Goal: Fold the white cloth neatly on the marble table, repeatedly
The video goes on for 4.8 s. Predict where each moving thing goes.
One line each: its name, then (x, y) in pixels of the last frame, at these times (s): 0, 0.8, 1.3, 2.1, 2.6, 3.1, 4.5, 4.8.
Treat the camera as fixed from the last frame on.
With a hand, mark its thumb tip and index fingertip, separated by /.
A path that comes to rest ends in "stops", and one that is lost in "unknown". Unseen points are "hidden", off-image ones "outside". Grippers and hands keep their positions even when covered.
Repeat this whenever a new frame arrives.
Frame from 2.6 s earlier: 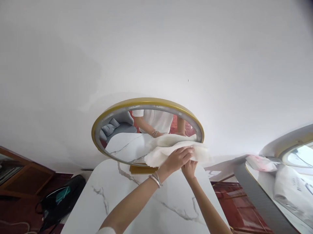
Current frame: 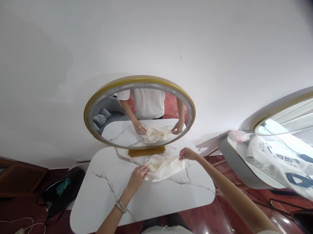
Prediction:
white cloth: (164, 168) (180, 158) (192, 164) (196, 177) (186, 185) (181, 181) (181, 163) (186, 162)
left hand: (146, 171)/(149, 172) (153, 158)/(149, 164) (158, 155)/(153, 157) (168, 176)/(164, 178) (165, 162)/(167, 159) (161, 159)/(162, 157) (170, 143)/(169, 147) (178, 143)/(177, 141)
right hand: (180, 160)/(181, 159) (207, 149)/(207, 151) (226, 150)/(225, 152) (238, 165)/(232, 165) (194, 158)/(191, 152) (187, 163)/(184, 157) (177, 147)/(175, 141) (187, 148)/(187, 142)

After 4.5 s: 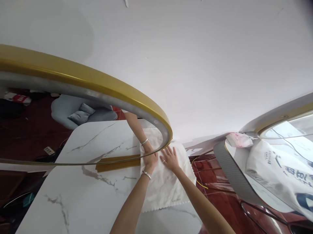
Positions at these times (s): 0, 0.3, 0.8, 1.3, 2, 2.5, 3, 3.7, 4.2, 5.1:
white cloth: (165, 177) (171, 176) (170, 193) (168, 175) (169, 179) (168, 183) (169, 183) (130, 216) (128, 213) (103, 211)
left hand: (154, 151)/(153, 155) (164, 151)/(163, 148) (163, 176)/(160, 165) (162, 162)/(158, 152) (165, 161)/(163, 152) (179, 170)/(178, 159) (171, 200)/(169, 183) (122, 223)/(122, 207) (102, 186)/(106, 179) (99, 175)/(99, 169)
right hand: (161, 157)/(160, 149) (175, 156)/(175, 148) (195, 212)/(190, 199) (174, 166)/(176, 158) (180, 182)/(181, 169) (182, 189)/(183, 176) (180, 187)/(178, 176) (144, 198)/(145, 184) (151, 174)/(152, 168) (114, 180)/(112, 172)

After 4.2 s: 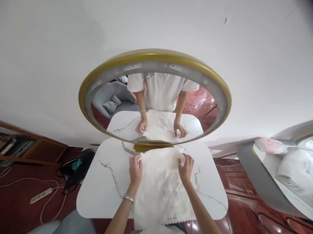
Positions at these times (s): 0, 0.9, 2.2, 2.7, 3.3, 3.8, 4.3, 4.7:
white cloth: (161, 185) (141, 180) (153, 182) (148, 184) (156, 180) (154, 185) (129, 181) (120, 170)
left hand: (140, 160)/(142, 157) (136, 152)/(135, 148) (152, 175)/(147, 162) (144, 201)/(144, 186) (156, 173)/(155, 162) (152, 178)/(151, 166) (129, 172)/(127, 161) (120, 148)/(120, 140)
right hand: (180, 160)/(179, 155) (148, 159)/(146, 152) (159, 165)/(160, 154) (152, 202)/(154, 185) (161, 193)/(163, 180) (164, 167)/(167, 157) (136, 165)/(135, 155) (129, 153)/(132, 144)

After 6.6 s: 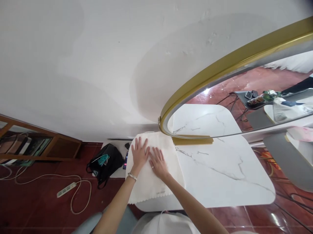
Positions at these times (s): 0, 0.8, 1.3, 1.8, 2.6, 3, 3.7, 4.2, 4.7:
white cloth: (154, 166) (172, 179) (166, 176) (159, 172) (155, 179) (171, 177) (224, 173) (247, 174) (239, 177)
left hand: (148, 147)/(147, 140) (167, 180)/(169, 167) (159, 177)/(161, 165) (159, 178)/(156, 166) (145, 190)/(146, 177) (161, 185)/(163, 173) (212, 180)/(218, 170) (241, 183)/(243, 170) (218, 160)/(214, 155)
right hand: (151, 161)/(148, 152) (175, 186)/(175, 173) (169, 169)/(171, 158) (168, 155)/(172, 145) (153, 195)/(154, 176) (172, 187)/(171, 174) (225, 181)/(224, 170) (250, 183)/(251, 171) (253, 160)/(249, 156)

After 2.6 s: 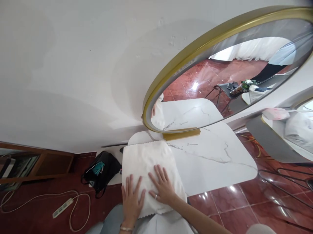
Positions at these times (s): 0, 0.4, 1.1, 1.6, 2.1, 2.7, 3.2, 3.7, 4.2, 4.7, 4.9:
white cloth: (151, 177) (166, 172) (214, 160) (235, 158) (228, 161) (231, 160) (232, 160) (233, 161) (234, 159) (241, 130) (252, 104)
left hand: (143, 189)/(142, 177) (158, 182)/(158, 170) (205, 168)/(208, 158) (230, 166)/(230, 155) (207, 149)/(203, 145) (209, 140)/(208, 140) (212, 140)/(212, 140) (212, 139)/(212, 141) (212, 137)/(211, 138) (230, 118)/(229, 116) (256, 87)/(255, 86)
right hand: (151, 192)/(150, 174) (168, 182)/(166, 169) (216, 167)/(214, 157) (238, 165)/(237, 154) (238, 143)/(234, 141) (236, 141)/(237, 143) (233, 138)/(233, 141) (233, 135)/(235, 142) (235, 137)/(238, 138) (250, 113)/(260, 119) (272, 92)/(260, 99)

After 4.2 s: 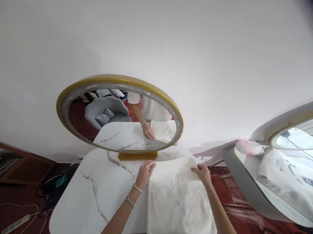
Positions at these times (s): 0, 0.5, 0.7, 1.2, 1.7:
white cloth: (177, 195) (169, 160) (164, 135) (151, 122) (143, 113)
left hand: (155, 164)/(156, 166) (150, 145)/(151, 143) (146, 122)/(150, 120) (143, 82)/(152, 84) (147, 96)/(145, 81)
right hand: (192, 169)/(195, 171) (191, 144)/(200, 151) (191, 126)/(190, 131) (172, 121)/(181, 111) (166, 109)/(163, 97)

